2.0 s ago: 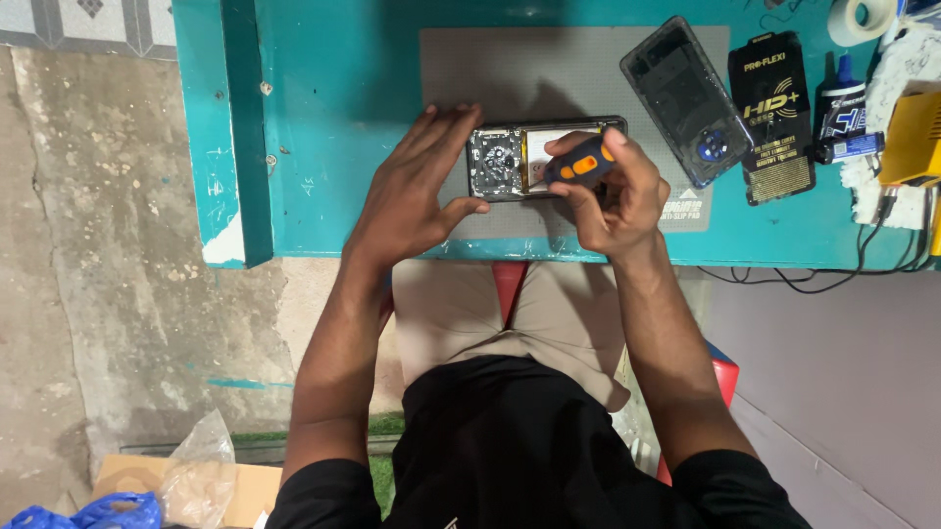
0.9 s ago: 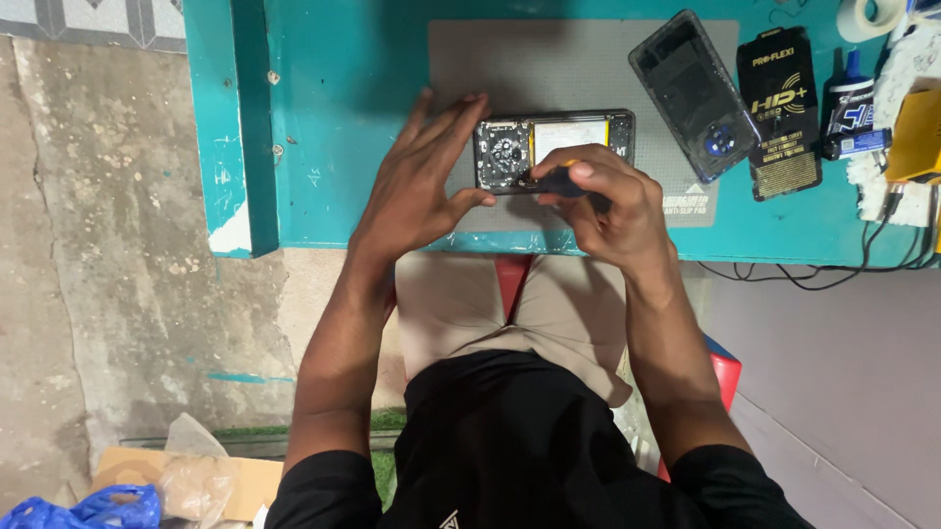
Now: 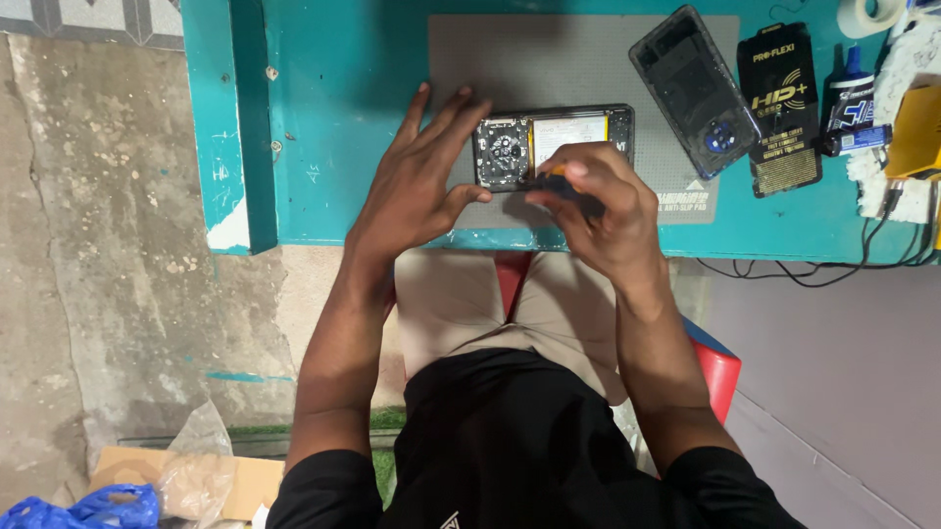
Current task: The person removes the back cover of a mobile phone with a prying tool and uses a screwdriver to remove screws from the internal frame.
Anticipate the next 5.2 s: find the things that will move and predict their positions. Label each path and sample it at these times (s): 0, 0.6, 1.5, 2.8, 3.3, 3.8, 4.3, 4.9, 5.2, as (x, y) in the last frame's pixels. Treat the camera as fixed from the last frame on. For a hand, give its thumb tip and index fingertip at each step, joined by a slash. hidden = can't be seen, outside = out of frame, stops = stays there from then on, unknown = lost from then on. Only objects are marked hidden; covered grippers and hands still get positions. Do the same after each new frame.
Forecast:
dark blue and orange screwdriver: (556, 179) (552, 174) (536, 170) (542, 166) (556, 170) (550, 169) (554, 170) stops
left hand: (490, 198)/(482, 100) (485, 202)/(445, 69) (486, 203)/(443, 71) (489, 204)/(452, 73) (491, 205)/(454, 74) (492, 205)/(458, 75) stops
right hand: (537, 188)/(572, 160) (543, 183)/(570, 145) (541, 187)/(542, 140) (531, 205)/(551, 149) (525, 193)/(575, 141) (546, 193)/(563, 139) (522, 214)/(569, 157) (547, 184)/(570, 133) (554, 186)/(567, 147)

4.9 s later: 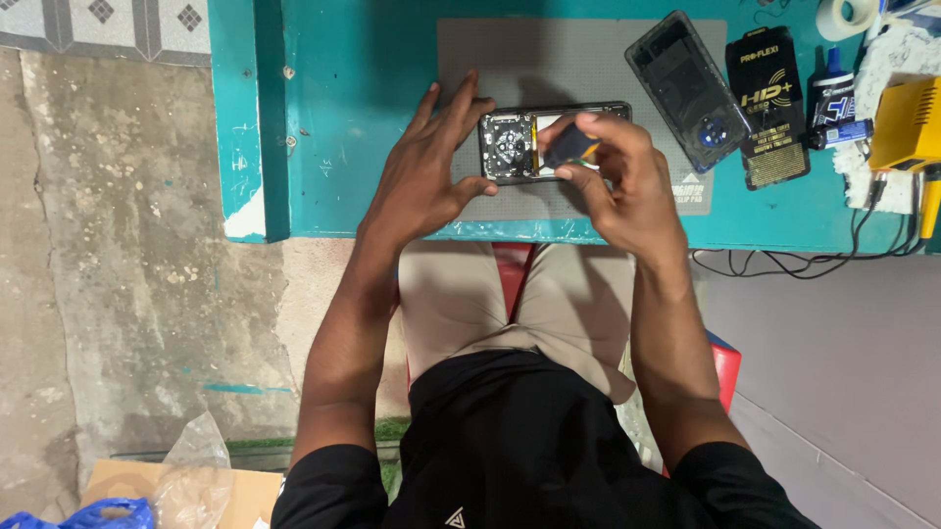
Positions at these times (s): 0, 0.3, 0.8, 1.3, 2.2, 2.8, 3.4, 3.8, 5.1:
dark blue and orange screwdriver: (566, 145) (567, 152) (586, 142) (704, 141) (693, 170) (655, 149) (651, 158) (657, 154) (667, 134)
left hand: (500, 196)/(471, 68) (500, 196)/(474, 69) (502, 196)/(472, 68) (498, 190)/(482, 70) (505, 198)/(486, 81) (504, 198)/(485, 80) (505, 196)/(486, 78) (503, 197)/(485, 76) (511, 193)/(495, 73)
right hand: (555, 168)/(579, 113) (562, 171)/(576, 127) (561, 168)/(616, 105) (660, 150)/(793, 114) (635, 178)/(746, 161) (613, 174)/(684, 128) (621, 178)/(678, 138) (619, 196)/(673, 146) (635, 160)/(698, 110)

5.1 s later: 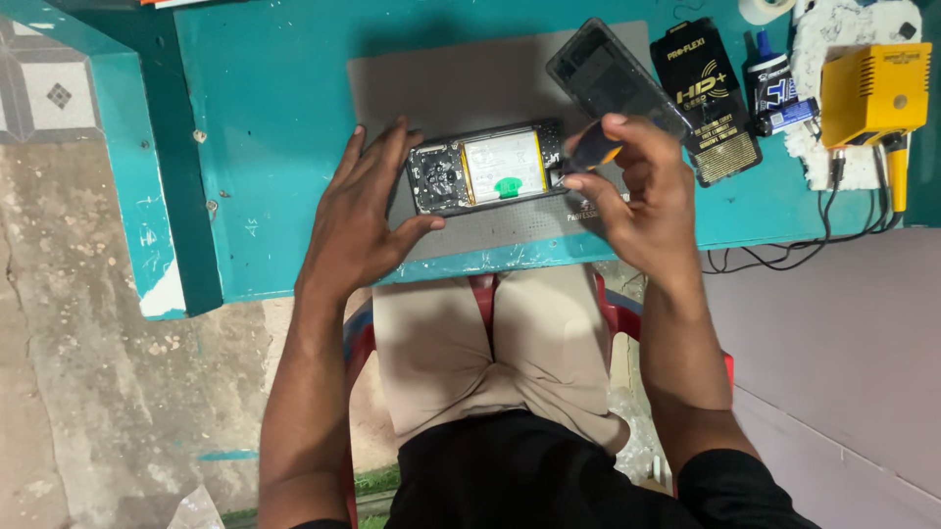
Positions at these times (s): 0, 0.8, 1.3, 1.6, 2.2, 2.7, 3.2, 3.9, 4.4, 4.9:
dark blue and orange screwdriver: (588, 150) (584, 167) (594, 153) (596, 158) (600, 162) (596, 152) (592, 159) (608, 158) (598, 152) (605, 157)
left hand: (448, 230)/(402, 115) (448, 228)/(396, 114) (447, 227)/(399, 113) (448, 227)/(397, 113) (448, 227)/(397, 112) (448, 226)/(397, 112) (450, 226)/(402, 112) (452, 225)/(412, 124) (455, 226)/(416, 130) (458, 228)/(419, 128)
right hand: (565, 180)/(609, 123) (574, 199)/(601, 143) (567, 189)/(614, 124) (559, 193)/(618, 128) (559, 200)/(624, 133) (558, 179)/(619, 117) (575, 187)/(620, 132) (589, 187)/(639, 136) (566, 204)/(621, 130) (569, 188)/(630, 132)

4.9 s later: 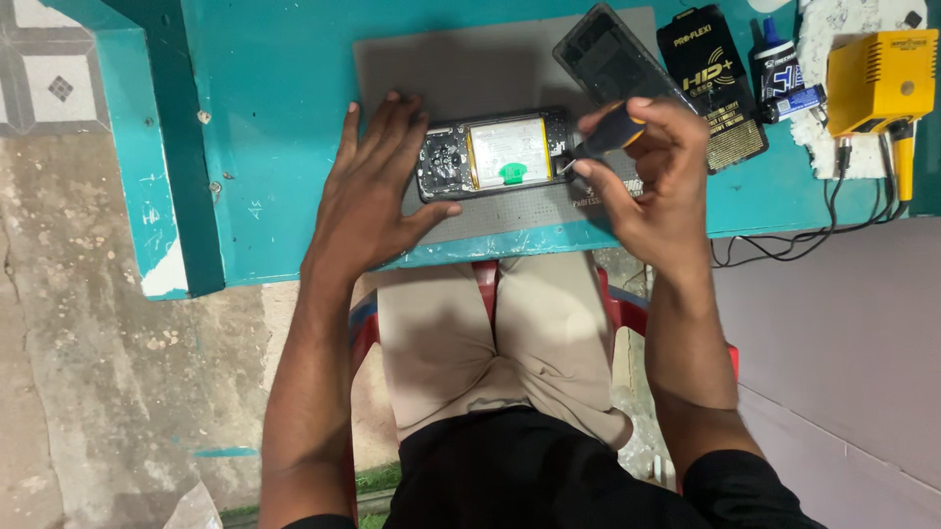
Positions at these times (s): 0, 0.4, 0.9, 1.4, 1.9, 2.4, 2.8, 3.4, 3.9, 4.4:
dark blue and orange screwdriver: (606, 137) (587, 125) (601, 125) (598, 129) (621, 104) (613, 113) (586, 112) (588, 109) (584, 105) (588, 95)
left hand: (459, 214)/(420, 113) (472, 210)/(441, 112) stops
right hand: (570, 170)/(630, 109) (564, 164)/(608, 109) (574, 164)/(625, 91) (568, 168)/(622, 96) (587, 124)/(682, 60) (582, 134)/(666, 68) (555, 148)/(604, 76) (560, 152)/(606, 81) (557, 145)/(597, 67) (556, 133)/(610, 57)

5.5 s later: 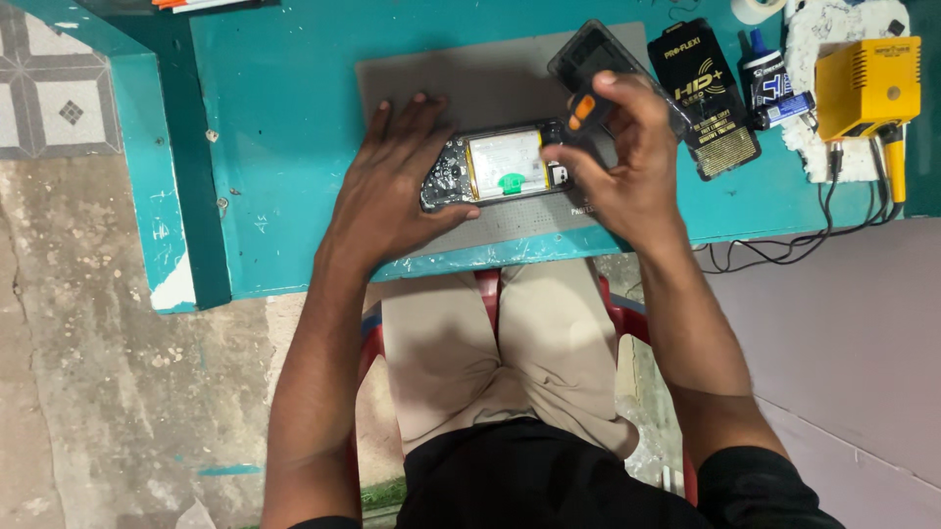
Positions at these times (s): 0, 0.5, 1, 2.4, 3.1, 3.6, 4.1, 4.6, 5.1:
dark blue and orange screwdriver: (585, 113) (590, 111) (595, 115) (596, 106) (591, 98) (591, 107) (590, 104) (589, 112) (629, 74)
right hand: (546, 152)/(600, 81) (572, 149)/(614, 76) (556, 157)/(616, 76) (556, 142)/(615, 61) (555, 136)/(613, 65) (546, 163)/(611, 73) (565, 140)/(610, 67) (553, 159)/(609, 79) (584, 104)/(684, 29)

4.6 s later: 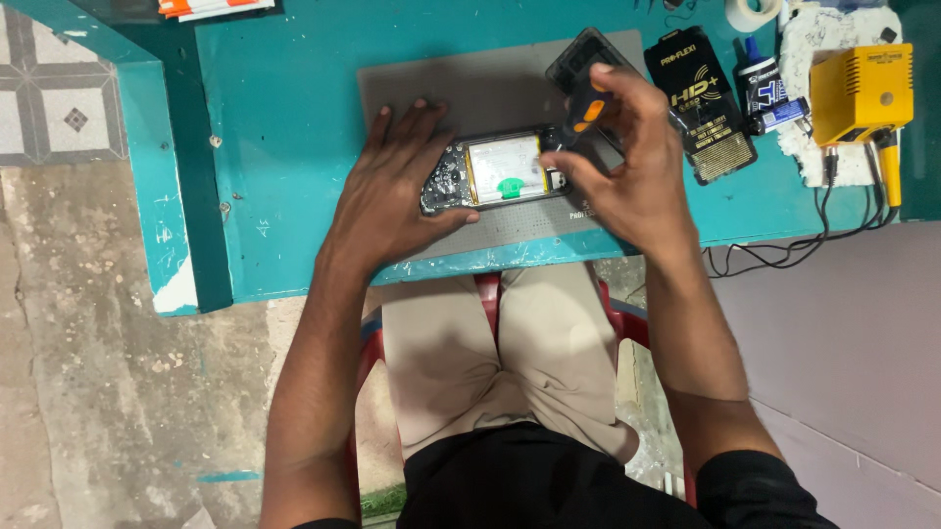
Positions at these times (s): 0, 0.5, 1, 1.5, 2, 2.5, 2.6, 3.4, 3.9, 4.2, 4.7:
dark blue and orange screwdriver: (585, 113) (624, 76) (596, 80) (591, 84) (590, 85) (589, 86) (589, 85) (576, 80) (571, 74) (577, 78) (571, 84)
right hand: (550, 160)/(603, 80) (581, 107)/(677, 32) (564, 104)/(637, 43) (561, 108)/(630, 39) (559, 108)/(629, 42) (558, 111)/(624, 46) (558, 112)/(624, 45) (551, 111)/(597, 49) (563, 95)/(586, 32) (549, 129)/(589, 43) (537, 121)/(581, 48)

